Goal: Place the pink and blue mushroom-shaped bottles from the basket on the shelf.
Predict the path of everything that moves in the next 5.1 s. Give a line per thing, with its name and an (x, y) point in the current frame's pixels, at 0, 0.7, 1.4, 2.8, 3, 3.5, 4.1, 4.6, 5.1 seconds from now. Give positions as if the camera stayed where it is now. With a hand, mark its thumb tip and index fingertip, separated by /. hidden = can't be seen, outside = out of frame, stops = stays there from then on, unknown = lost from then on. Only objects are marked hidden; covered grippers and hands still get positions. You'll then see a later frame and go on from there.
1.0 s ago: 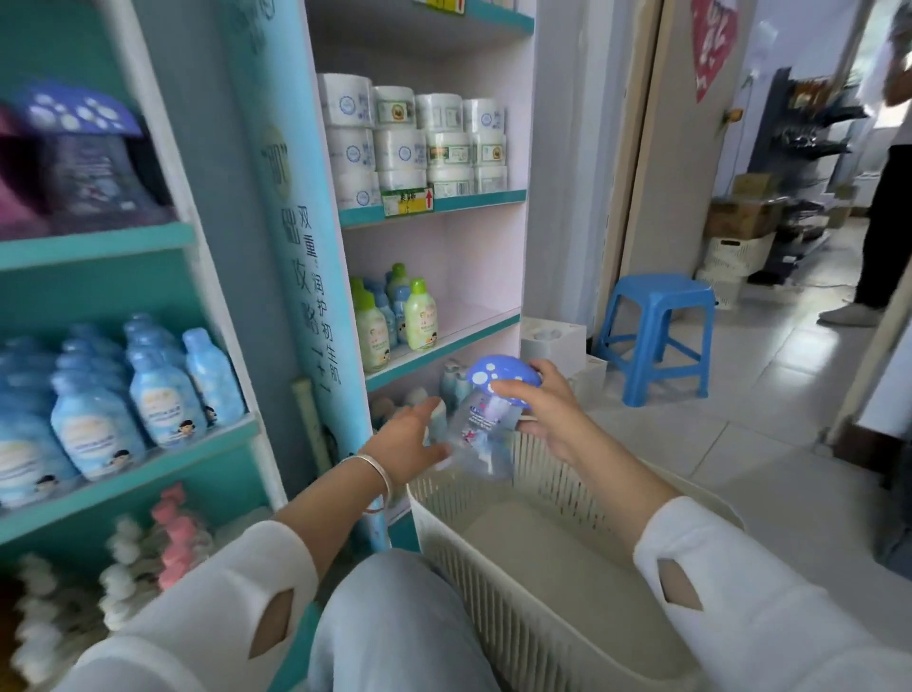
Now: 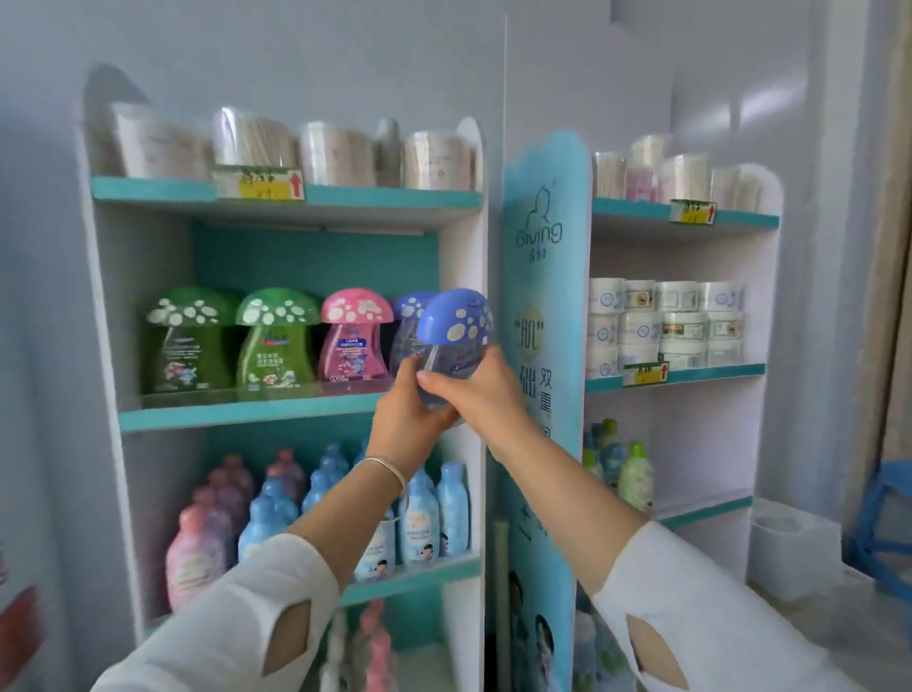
blue mushroom-shaped bottle: (452, 342) (427, 334) (425, 334) (424, 335) (420, 333) (422, 335) stops
left hand: (466, 403)/(439, 365) (376, 372)/(371, 337) (363, 381)/(352, 338) (388, 369)/(390, 326) (388, 369)/(394, 330) (380, 337)/(387, 302) (385, 314)/(388, 280) (316, 354)/(318, 318) (281, 371)/(249, 334)
right hand: (417, 373)/(459, 356) (395, 344)/(452, 333) (418, 339)/(443, 329) (425, 326)/(444, 296) (406, 315)/(421, 274) (411, 314)/(406, 291) (405, 322)/(408, 279) (354, 366)/(349, 337) (264, 311)/(286, 272)

